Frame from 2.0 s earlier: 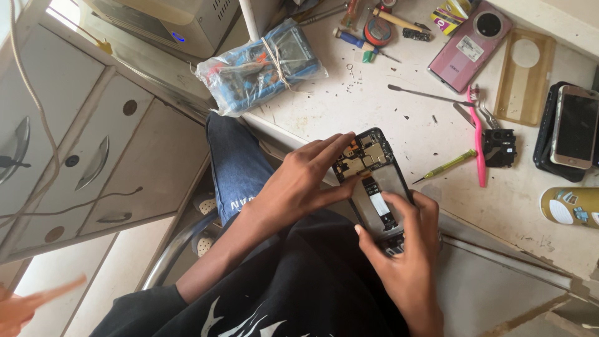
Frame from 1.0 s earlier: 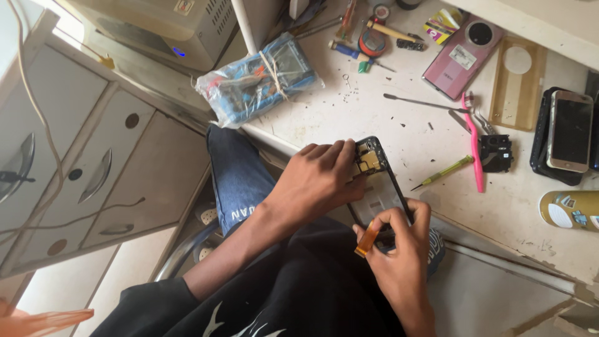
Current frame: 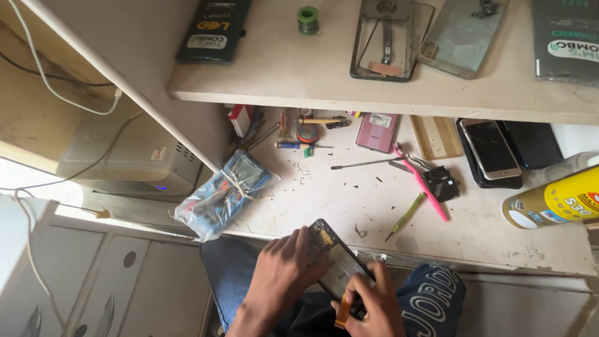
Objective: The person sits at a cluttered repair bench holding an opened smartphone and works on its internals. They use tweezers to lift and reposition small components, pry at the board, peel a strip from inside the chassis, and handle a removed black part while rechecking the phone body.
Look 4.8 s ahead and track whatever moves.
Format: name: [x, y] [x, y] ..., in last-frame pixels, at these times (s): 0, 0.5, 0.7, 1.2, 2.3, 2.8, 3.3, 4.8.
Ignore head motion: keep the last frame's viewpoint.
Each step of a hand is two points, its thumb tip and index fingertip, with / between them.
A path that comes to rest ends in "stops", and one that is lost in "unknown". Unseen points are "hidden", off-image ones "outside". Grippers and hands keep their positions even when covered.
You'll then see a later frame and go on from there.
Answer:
opened smartphone chassis: [339, 266] [338, 275] [327, 276] [313, 278] [348, 253] [347, 261] [364, 335] [347, 237]
flex ribbon cable with white label: [344, 308] [348, 309] [339, 310] [327, 318] [371, 287] [345, 292] outside [347, 243]
left hand: [326, 261]/[306, 232] [324, 274]/[309, 250] [299, 273]/[289, 246] [213, 309]/[197, 307] [331, 254]/[335, 258] [338, 271]/[338, 248] outside/[350, 315] [337, 236]/[339, 225]
right hand: [337, 306]/[353, 295] [334, 309]/[352, 304] [326, 310]/[344, 307] [316, 317]/[333, 308] [352, 283]/[367, 284] [386, 268]/[382, 251] [389, 318]/[413, 280] [359, 225]/[364, 199]

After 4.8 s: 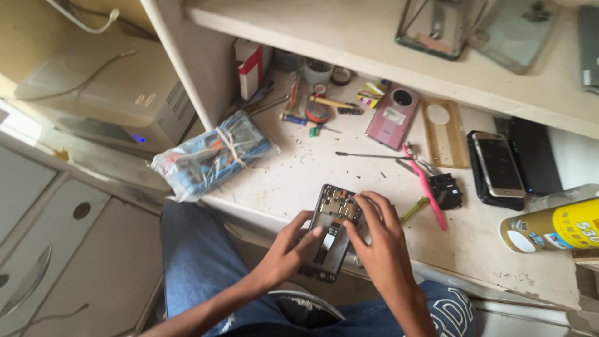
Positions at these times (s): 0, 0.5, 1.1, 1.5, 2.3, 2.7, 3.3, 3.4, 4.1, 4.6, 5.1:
opened smartphone chassis: [331, 233] [328, 233] [329, 231] [329, 231] [334, 230] [324, 233] [312, 234] [311, 234] [313, 236] stops
flex ribbon cable with white label: [328, 241] [324, 240] [325, 239] [326, 239] [330, 236] [322, 238] [310, 238] [309, 237] [309, 239] stops
left hand: [320, 230]/[323, 221] [319, 227]/[324, 217] [319, 230]/[325, 218] [320, 230]/[323, 216] [324, 228]/[327, 214] [316, 229]/[319, 215] [304, 229]/[309, 213] [303, 229]/[308, 216] [303, 230]/[309, 216] [304, 232]/[307, 217] [308, 233]/[312, 217]
right hand: [346, 222]/[357, 196] [342, 221]/[350, 196] [349, 209]/[359, 200] [348, 218]/[352, 204] [353, 218]/[358, 204] [346, 216]/[348, 204] [340, 216]/[336, 203] [339, 217]/[335, 204] [334, 215]/[335, 199] [340, 208]/[337, 199] [342, 208]/[342, 199]

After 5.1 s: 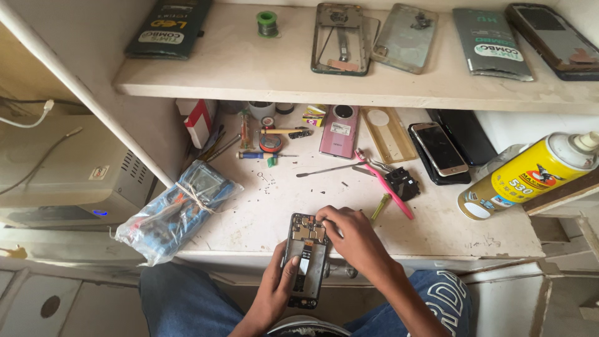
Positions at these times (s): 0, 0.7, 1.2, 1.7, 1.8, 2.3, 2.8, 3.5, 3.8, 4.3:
flex ribbon cable with white label: [303, 265] [306, 265] [306, 265] [305, 263] [306, 264] [307, 264] [310, 271] [309, 285] stops
left hand: [296, 258]/[297, 242] [298, 259]/[297, 240] [299, 258]/[298, 239] [299, 255]/[299, 239] [299, 255]/[299, 238] [300, 256]/[299, 239] [304, 257]/[301, 241] [317, 264]/[304, 237] stops
right hand: [321, 225]/[319, 216] [320, 233]/[326, 227] [322, 234]/[323, 225] [319, 244]/[323, 221] [319, 244]/[323, 220] [320, 243]/[325, 223] [311, 249]/[315, 217] [315, 245]/[318, 221] [317, 241]/[320, 221] [320, 238]/[320, 224]

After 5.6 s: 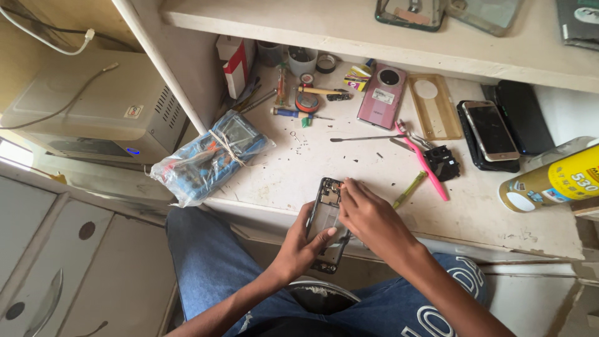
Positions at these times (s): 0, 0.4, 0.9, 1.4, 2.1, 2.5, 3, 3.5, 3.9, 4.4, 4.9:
flex ribbon cable with white label: [324, 250] [328, 241] [327, 241] [326, 240] [330, 240] [325, 241] [335, 239] [333, 230] [327, 227] stops
thin metal pry tool: [367, 138] [367, 138] [367, 138] [367, 138] [367, 138] [365, 135] [379, 186] [374, 235] [362, 244] [358, 244] [364, 239]
left hand: [334, 230]/[325, 204] [330, 228]/[325, 205] [329, 228]/[323, 204] [329, 227]/[322, 202] [332, 228]/[325, 203] [328, 228]/[323, 202] [330, 228]/[323, 207] [329, 221]/[322, 205] [324, 220]/[325, 206] stops
right hand: [344, 211]/[344, 192] [386, 201]/[387, 185] [430, 190]/[441, 176] [433, 162]/[435, 151] [428, 146]/[431, 135] [380, 146]/[374, 137] [365, 195]/[367, 189] [360, 228]/[363, 221] [349, 229]/[354, 223] [346, 230]/[349, 219] [349, 225]/[351, 217]

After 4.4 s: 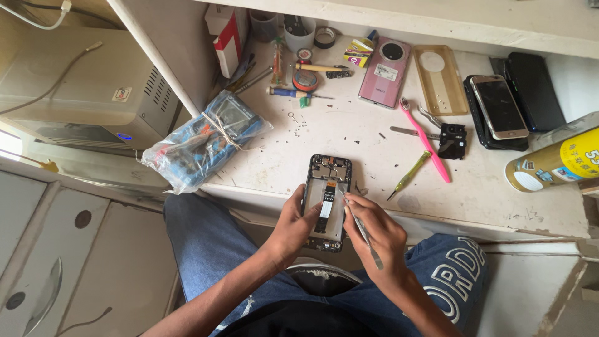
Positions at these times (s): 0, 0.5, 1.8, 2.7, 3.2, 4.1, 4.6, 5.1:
thin metal pry tool: [360, 228] [366, 223] [366, 222] [338, 242] [336, 242] [351, 230] [352, 250] hidden
right hand: [347, 213]/[351, 202] [350, 208]/[353, 200] [350, 206]/[353, 198] [335, 220]/[337, 212] [334, 223]/[336, 212] [340, 212]/[345, 207] [339, 225]/[344, 224] [346, 218]/[338, 184]

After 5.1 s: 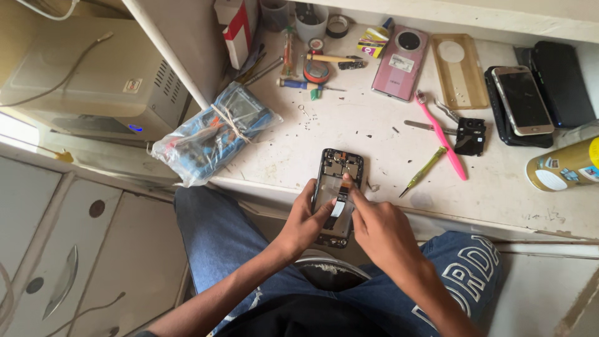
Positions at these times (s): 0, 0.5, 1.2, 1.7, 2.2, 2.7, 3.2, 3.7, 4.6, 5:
opened smartphone chassis: [336, 198] [335, 199] [335, 194] [335, 195] [349, 209] [347, 211] [346, 205] [325, 189] [328, 191] [330, 190]
flex ribbon cable with white label: [338, 209] [337, 204] [336, 199] [336, 201] [346, 218] [341, 221] [343, 211] [320, 192] [323, 193] [325, 193]
thin metal pry tool: hidden hidden [385, 174] [486, 114] stops
black motherboard cover: [470, 137] [470, 137] [470, 137] [470, 137] [470, 137] [470, 137] [470, 137] [470, 137] [469, 133] [509, 137]
left hand: [336, 200]/[334, 185] [332, 197]/[327, 186] [333, 193]/[337, 185] [332, 194]/[335, 183] [344, 211]/[345, 195] [345, 211]/[349, 202] [339, 204]/[332, 189] [317, 182]/[308, 157] [318, 182]/[312, 154] [320, 183]/[315, 154]
right hand: [355, 213]/[348, 179] [348, 207]/[348, 194] [380, 183]/[381, 168] [469, 142]/[474, 131] [356, 189]/[357, 176] [355, 191]/[365, 172] [361, 182]/[362, 166] [439, 157]/[442, 157] [454, 139]/[477, 139] [539, 135]/[489, 129]

